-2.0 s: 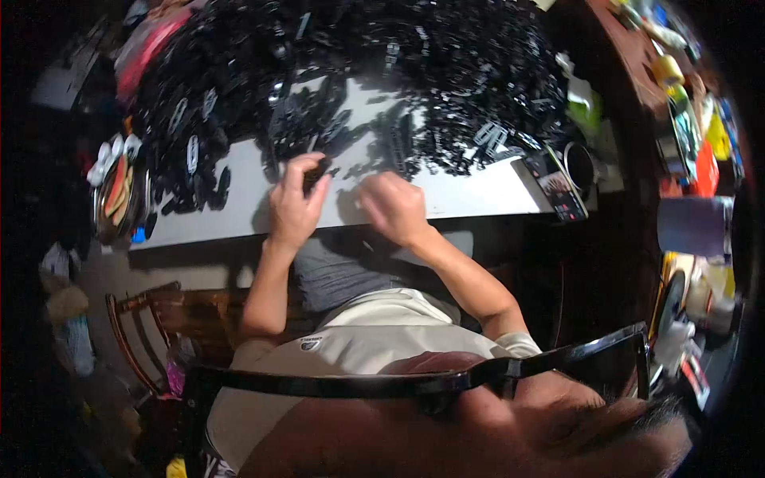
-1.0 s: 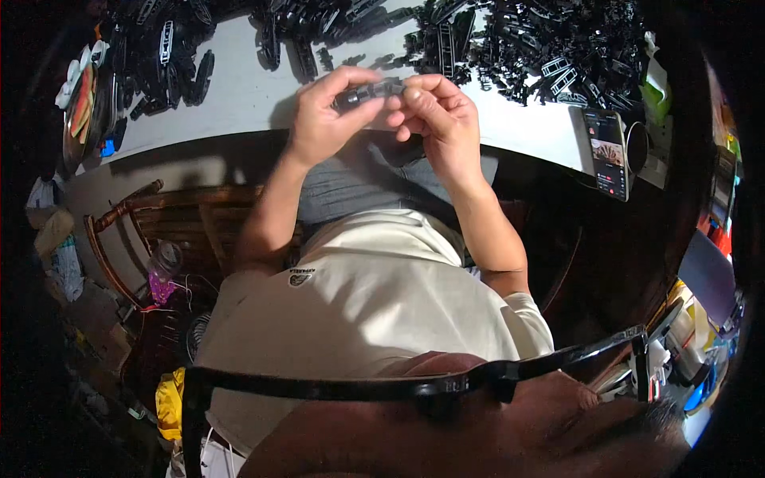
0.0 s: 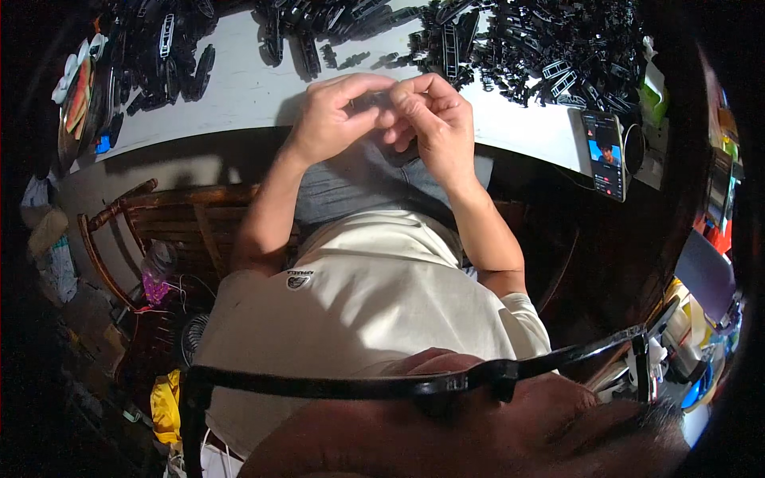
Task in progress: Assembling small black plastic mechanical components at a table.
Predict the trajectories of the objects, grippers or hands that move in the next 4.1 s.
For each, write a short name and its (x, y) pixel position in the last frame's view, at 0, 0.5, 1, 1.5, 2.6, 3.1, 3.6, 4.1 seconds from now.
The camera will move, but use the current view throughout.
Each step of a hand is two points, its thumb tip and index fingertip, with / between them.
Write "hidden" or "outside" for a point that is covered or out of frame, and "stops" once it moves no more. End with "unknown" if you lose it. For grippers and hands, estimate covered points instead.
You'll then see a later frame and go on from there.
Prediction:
black plastic clip body: (372, 102) (384, 117) hidden hidden hidden hidden hidden hidden
black plastic clip body: (308, 56) (308, 56) (299, 51) (309, 65) (343, 95) (343, 102) (361, 119) hidden
left hand: (374, 111)/(389, 83) (375, 128)/(390, 110) (298, 77)/(316, 54) (299, 82)/(292, 65) (338, 109)/(341, 86) (336, 114)/(343, 95) (351, 131)/(359, 113) (286, 40)/(263, 43)
right hand: (397, 92)/(392, 98) (387, 130)/(400, 118) (379, 83)/(367, 62) (373, 83)/(365, 71) (372, 109)/(369, 96) (375, 118)/(367, 103) (369, 141)/(373, 121) (333, 69)/(351, 64)

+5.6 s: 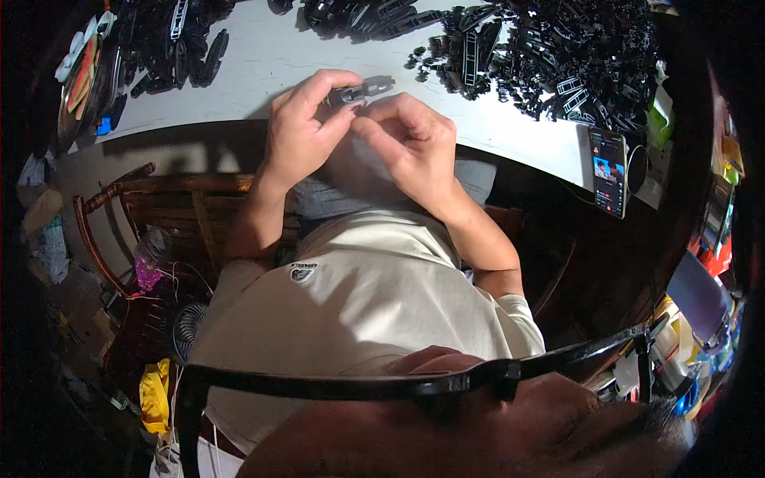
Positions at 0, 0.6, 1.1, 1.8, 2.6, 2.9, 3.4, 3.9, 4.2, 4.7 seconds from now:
black plastic clip body: (360, 92) (361, 103) (371, 112) hidden hidden hidden hidden hidden hidden hidden
black plastic clip body: hidden hidden hidden (318, 12) (364, 78) (384, 92) (382, 103) (392, 118) hidden hidden
small black plastic insert: hidden hidden hidden (424, 68) (415, 90) (411, 95) hidden hidden hidden hidden
left hand: (352, 107)/(355, 80) (361, 113)/(363, 88) (353, 116)/(362, 101) (355, 23)/(342, 9) (362, 87)/(357, 64) (384, 101)/(387, 76) (378, 111)/(392, 87) (378, 120)/(390, 105) (381, 48)/(381, 27) (351, 53)/(343, 45)
right hand: (360, 123)/(370, 113) (385, 94)/(382, 98) (370, 118)/(382, 109) (417, 75)/(434, 76) (436, 81)/(421, 88) (427, 93)/(415, 97) (403, 103)/(398, 102) (390, 131)/(402, 133) (409, 93)/(417, 82) (412, 80)/(418, 72)

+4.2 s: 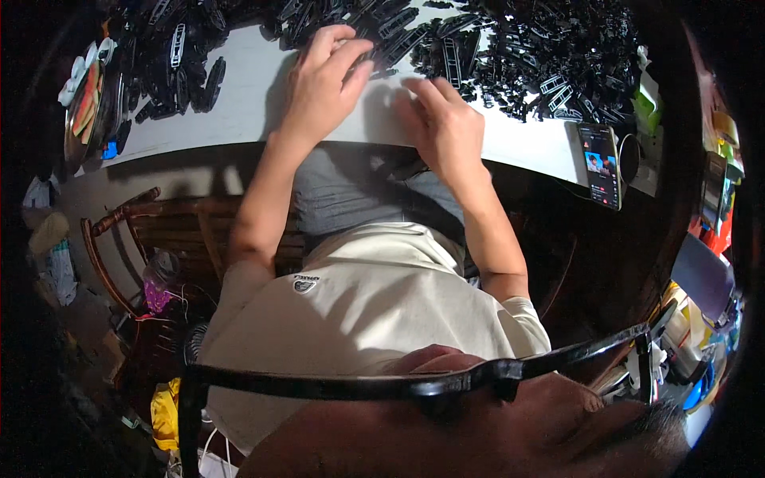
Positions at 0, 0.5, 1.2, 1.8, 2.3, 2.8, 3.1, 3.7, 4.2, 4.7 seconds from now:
black plastic clip body: (356, 56) (343, 58) (363, 109) (372, 103) (373, 111) (377, 114) (394, 134) hidden hidden hidden
black plastic clip body: hidden hidden hidden hidden hidden hidden hidden hidden (394, 53) (409, 49)
small black plastic insert: hidden hidden hidden hidden hidden hidden hidden (462, 103) (445, 109) (442, 113)
left hand: (368, 65)/(366, 46) (341, 73)/(333, 66) (367, 121)/(372, 97) (366, 114)/(374, 89) (374, 121)/(381, 96) (368, 124)/(380, 107) (379, 134)/(391, 121) (389, 53)/(375, 35) (404, 60)/(390, 48) (406, 62)/(406, 49)
right hand: (398, 107)/(405, 96) (400, 94)/(405, 86) (413, 104)/(398, 108) (377, 132)/(384, 124) (398, 108)/(394, 107) (383, 118)/(391, 112) (387, 151)/(399, 138) (470, 112)/(472, 102) (451, 118)/(455, 112) (446, 119)/(449, 112)

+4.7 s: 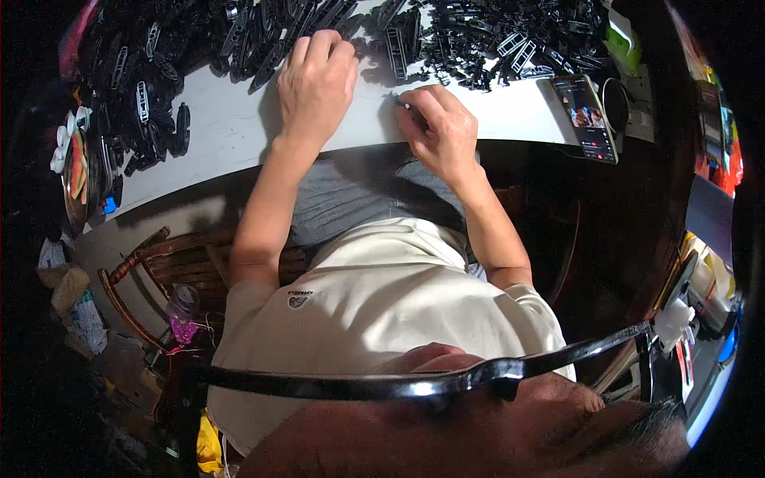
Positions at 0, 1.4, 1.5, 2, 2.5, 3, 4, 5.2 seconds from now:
black plastic clip body: (353, 48) (359, 125) (344, 126) (337, 130) (330, 135) (339, 129) hidden hidden
left hand: (354, 62)/(349, 49) (352, 137)/(356, 114) (344, 134)/(346, 113) (327, 138)/(334, 113) (331, 140)/(342, 113) (338, 132)/(348, 112) (328, 130)/(334, 113) (327, 127)/(334, 110)
right hand: (407, 108)/(407, 100) (376, 145)/(378, 133) (368, 148)/(373, 136) (358, 141)/(359, 118) (360, 126)/(363, 128) (365, 121)/(376, 116) (491, 149)/(502, 141) (592, 166)/(608, 172)

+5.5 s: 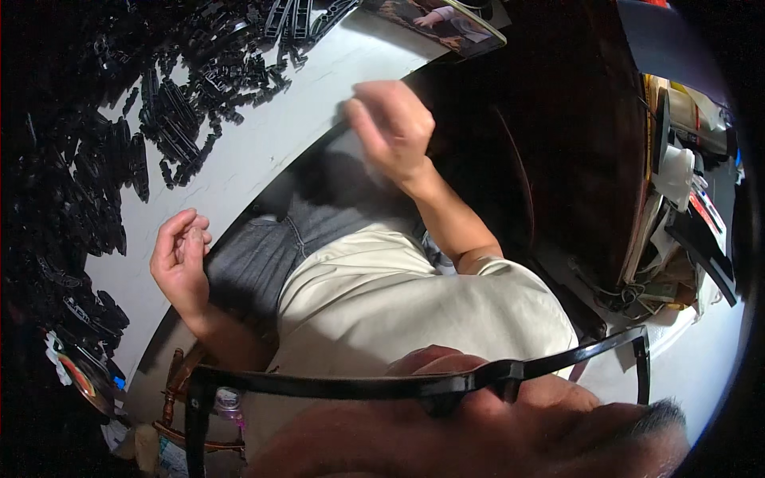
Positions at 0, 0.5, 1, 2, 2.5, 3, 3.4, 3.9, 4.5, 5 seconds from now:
black plastic clip body: hidden hidden hidden (135, 167) (146, 169) (198, 195) (210, 202) (207, 206) (203, 213) hidden
small black plastic insert: hidden hidden hidden (210, 130) (217, 143) (225, 171) (223, 196) (217, 200) hidden hidden
left hand: (194, 228)/(189, 210) (184, 176)/(168, 160) (199, 158)/(187, 140) (148, 170)/(125, 157) (152, 180)/(134, 174) (205, 199)/(187, 188) (221, 209)/(211, 186) (218, 212)/(212, 189) (209, 217)/(207, 198) (164, 227)/(148, 206)
right hand: (351, 101)/(361, 90) (206, 156)/(211, 121) (210, 162)/(199, 137) (227, 139)/(226, 129) (231, 144)/(226, 135) (245, 175)/(231, 169) (238, 191)/(225, 186) (245, 199)/(221, 202) (229, 208)/(215, 195) (239, 246)/(237, 219)

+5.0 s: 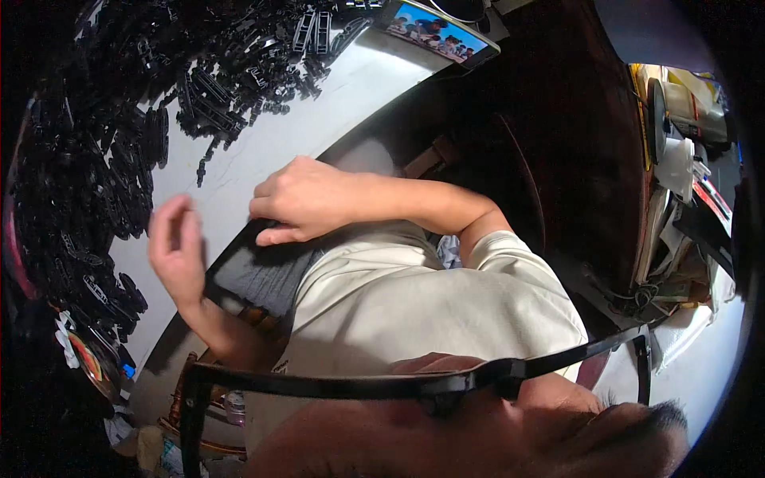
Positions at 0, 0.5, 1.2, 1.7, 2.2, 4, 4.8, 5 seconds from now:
black plastic clip body: hidden (157, 188) (172, 181) (192, 188) (192, 183) (228, 192) (244, 207) hidden
left hand: (193, 216)/(180, 195) (162, 179)/(152, 171) (175, 184)/(156, 180) (194, 194)/(179, 189) (202, 189)/(189, 177) (237, 199)/(231, 174) (216, 209)/(216, 188) (177, 161)/(165, 143)
right hand: (262, 236)/(262, 212) (213, 179)/(218, 168) (223, 169)/(228, 159) (235, 176)/(242, 167) (233, 170)/(232, 156) (242, 191)/(229, 177) (248, 217)/(250, 198) (247, 234)/(248, 211)

